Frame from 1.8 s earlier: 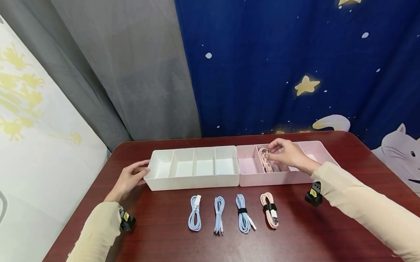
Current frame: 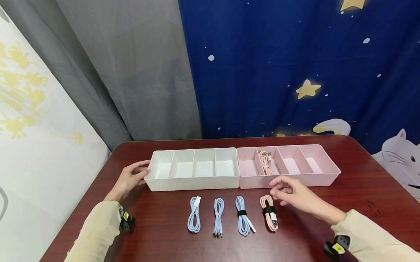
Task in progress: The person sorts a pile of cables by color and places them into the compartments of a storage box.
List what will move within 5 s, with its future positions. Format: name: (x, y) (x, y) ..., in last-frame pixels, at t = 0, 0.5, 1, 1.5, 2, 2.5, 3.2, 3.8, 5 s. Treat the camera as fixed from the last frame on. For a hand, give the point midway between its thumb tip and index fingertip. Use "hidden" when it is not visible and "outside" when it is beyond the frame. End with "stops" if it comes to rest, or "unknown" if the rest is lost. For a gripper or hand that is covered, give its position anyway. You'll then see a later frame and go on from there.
right hand: (268, 190) (268, 199) (269, 203) (266, 204) stops

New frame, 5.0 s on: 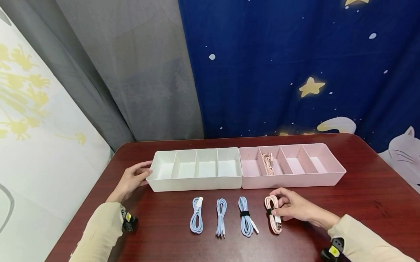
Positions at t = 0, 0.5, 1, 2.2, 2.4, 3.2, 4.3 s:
pink coiled cable with black strap: (273, 214) (274, 213) (274, 212) (274, 208) (274, 207) (267, 198) (265, 178)
right hand: (268, 206) (269, 204) (269, 204) (268, 200) (268, 199) (262, 189) (259, 169)

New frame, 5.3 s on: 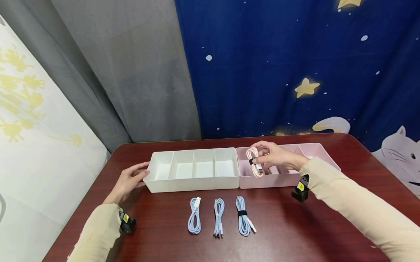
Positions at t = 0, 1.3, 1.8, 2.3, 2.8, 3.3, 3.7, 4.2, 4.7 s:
pink coiled cable with black strap: (255, 162) (249, 158) (247, 160) (244, 162) (243, 161) (243, 163) stops
right hand: (248, 156) (243, 152) (241, 154) (238, 156) stops

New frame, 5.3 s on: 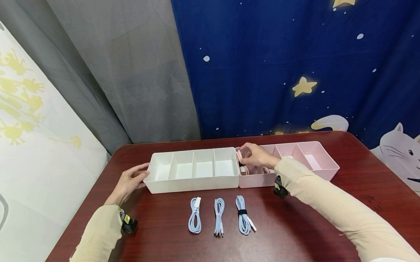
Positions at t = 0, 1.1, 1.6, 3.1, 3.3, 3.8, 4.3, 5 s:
right hand: (237, 156) (241, 158) (241, 162) (239, 189) (239, 193) (241, 201) (241, 205) (236, 204)

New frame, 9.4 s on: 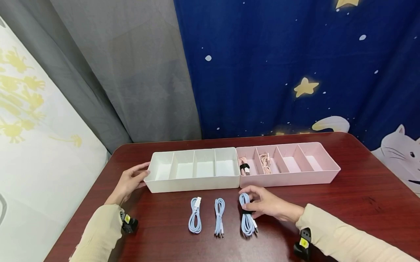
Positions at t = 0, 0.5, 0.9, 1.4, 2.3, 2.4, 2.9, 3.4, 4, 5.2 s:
blue coiled cable with black strap: (247, 214) (246, 212) (244, 208) (240, 203) (238, 188) (237, 186) (233, 178) (233, 171) (232, 164) (224, 159)
right hand: (237, 202) (236, 200) (233, 195) (231, 190) (228, 177) (228, 175) (224, 167) (225, 161) (224, 154) (217, 150)

